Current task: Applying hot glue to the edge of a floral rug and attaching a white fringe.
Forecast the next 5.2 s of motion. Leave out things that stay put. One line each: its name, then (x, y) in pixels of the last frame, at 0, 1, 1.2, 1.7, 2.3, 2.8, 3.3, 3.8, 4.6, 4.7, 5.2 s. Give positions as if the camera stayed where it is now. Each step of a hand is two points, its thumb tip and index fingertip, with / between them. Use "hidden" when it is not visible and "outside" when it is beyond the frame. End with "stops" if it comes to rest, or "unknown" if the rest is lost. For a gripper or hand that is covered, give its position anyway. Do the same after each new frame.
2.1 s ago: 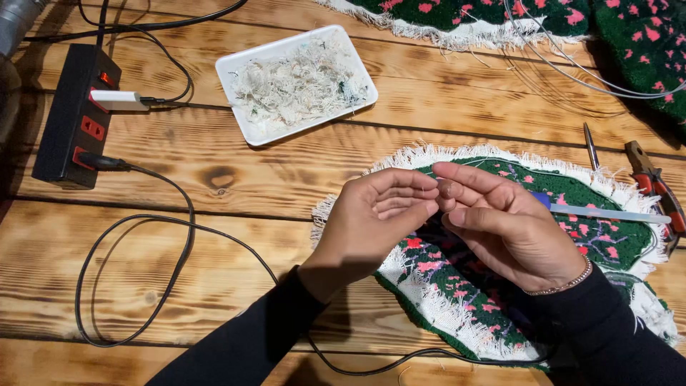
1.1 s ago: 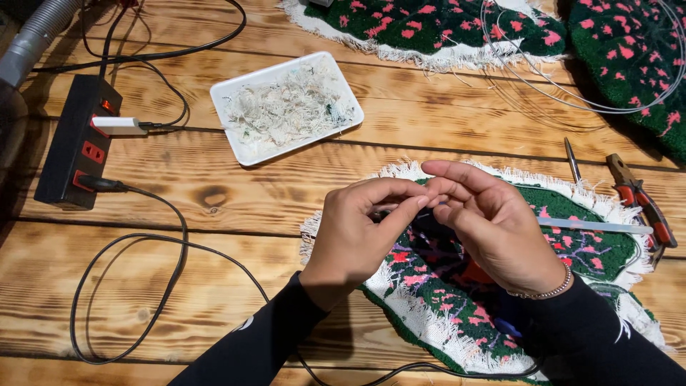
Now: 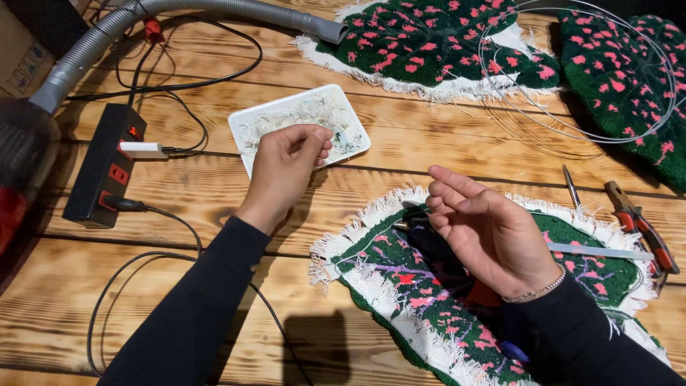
left hand: (323, 134)/(333, 137) (285, 114)/(311, 105) (277, 109)/(307, 112) (299, 122)/(307, 128) (363, 212)/(354, 204) (334, 136)/(331, 125) (335, 107)/(336, 101) (321, 104)/(313, 108) (365, 196)/(350, 198) (371, 215)/(359, 215) (355, 238)/(361, 233)
right hand: (464, 205)/(432, 175) (311, 110)/(307, 113) (307, 120)/(311, 123) (323, 102)/(330, 112) (333, 131)/(331, 122) (344, 116)/(336, 104) (351, 113)/(341, 90) (386, 97)/(374, 80) (491, 268)/(493, 219) (508, 263)/(510, 214) (448, 209)/(446, 202)

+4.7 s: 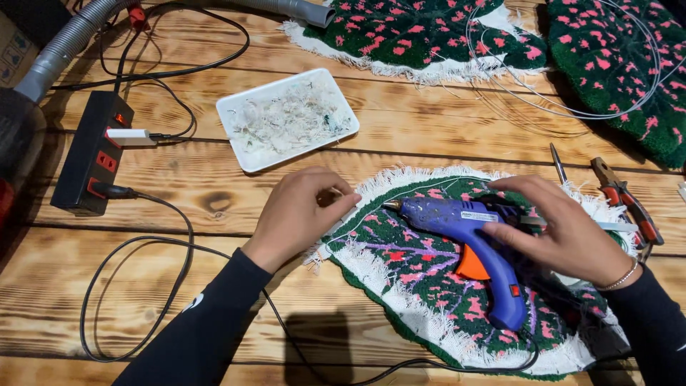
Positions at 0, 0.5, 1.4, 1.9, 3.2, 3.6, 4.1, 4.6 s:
left hand: (355, 195)/(344, 196) (342, 220)/(348, 216) (330, 236)/(333, 229) (320, 242)/(326, 237) (316, 249)/(317, 249) (316, 244)/(312, 250) (316, 242)/(313, 250) (321, 243)/(315, 235)
right hand: (490, 237)/(491, 190) (433, 188)/(431, 182) (421, 193)/(420, 182) (333, 250)/(329, 243) (335, 247)/(331, 239) (331, 241)/(331, 239) (328, 239)/(327, 232) (372, 178)/(370, 168)

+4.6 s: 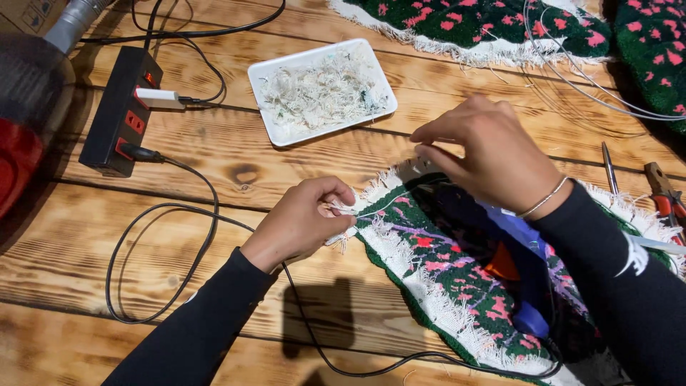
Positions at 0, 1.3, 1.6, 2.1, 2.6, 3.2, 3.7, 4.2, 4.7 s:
blue hot glue gun: (512, 227) (531, 227) (538, 238) (556, 238) (520, 227) (524, 206) (515, 203) (516, 214) (518, 213)
green and pink leaf-shaped rug with white fringe: (509, 268) (528, 274) (526, 271) (529, 271) (521, 269) (516, 268) stops
left hand: (353, 220)/(346, 211) (366, 213)/(376, 200) (379, 211)/(381, 208) (373, 209)/(373, 201) (369, 207)/(376, 204) (365, 214)/(377, 202) (364, 217)/(380, 202) (364, 215)/(377, 200) (364, 210)/(372, 190)
right hand: (418, 157)/(416, 146) (523, 283)/(573, 230) (523, 291)/(574, 240) (533, 292)/(582, 237) (513, 280)/(556, 228) (532, 271)/(532, 246) (520, 259)/(513, 223) (529, 257)/(505, 218) (530, 256)/(507, 216)

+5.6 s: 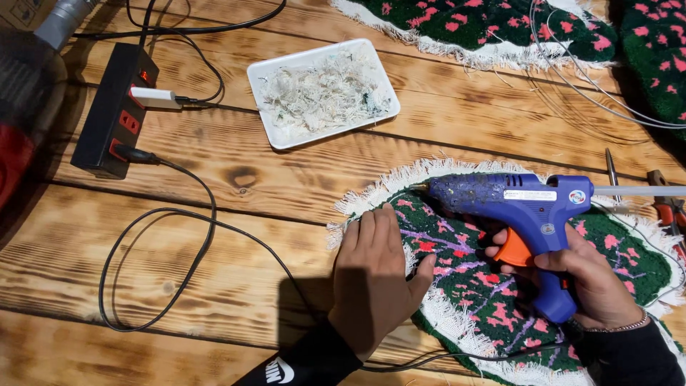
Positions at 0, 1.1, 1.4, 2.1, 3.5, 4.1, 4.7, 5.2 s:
blue hot glue gun: (525, 213) (529, 212) (529, 214) (530, 213) (535, 211) (531, 206) (540, 206) (542, 206)
left hand: (433, 256)/(384, 207) (415, 240)/(386, 213) (413, 240)/(386, 211) (409, 238)/(388, 211) (404, 239)/(388, 208) stops
right hand: (542, 261)/(511, 223) (540, 227)/(523, 218) (542, 229)/(527, 216) (542, 229)/(529, 218) (549, 227)/(538, 220) (542, 219)/(532, 212) (550, 220)/(540, 211) (551, 219)/(539, 208)

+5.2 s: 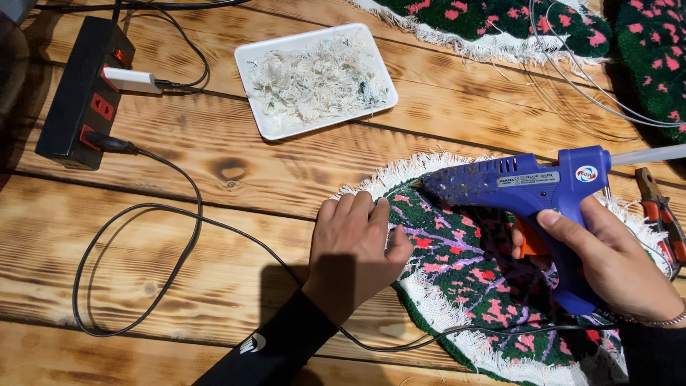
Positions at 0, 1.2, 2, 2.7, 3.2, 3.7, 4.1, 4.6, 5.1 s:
blue hot glue gun: (538, 200) (540, 215) (526, 218) stops
right hand: (547, 214)/(534, 202) (560, 223)/(529, 220) (508, 191)/(530, 171) (388, 174)/(387, 171) (394, 175)/(390, 176) (400, 189)/(390, 181) (412, 209)/(401, 195) (416, 233)/(400, 204) (413, 237)/(402, 198)

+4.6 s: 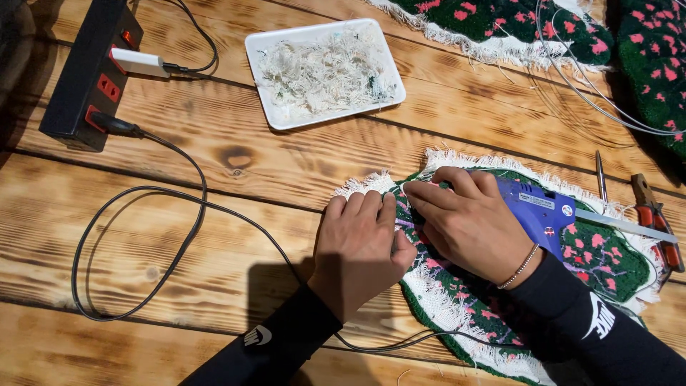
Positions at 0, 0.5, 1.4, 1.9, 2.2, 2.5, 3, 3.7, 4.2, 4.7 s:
left hand: (401, 236)/(387, 206) (402, 236)/(390, 201) (402, 236)/(389, 205) (402, 235)/(390, 200) (401, 237)/(390, 200) (402, 237)/(390, 200) (403, 237)/(391, 201) (405, 241)/(403, 192) (406, 242)/(405, 194) (409, 241)/(411, 187)
right hand: (424, 229)/(410, 200) (421, 233)/(413, 194) (427, 226)/(415, 191) (425, 227)/(411, 193) (430, 232)/(415, 194) (430, 230)/(412, 192) (432, 228)/(416, 192) (449, 202)/(451, 188) (426, 192)/(427, 179) (427, 223)/(424, 202)

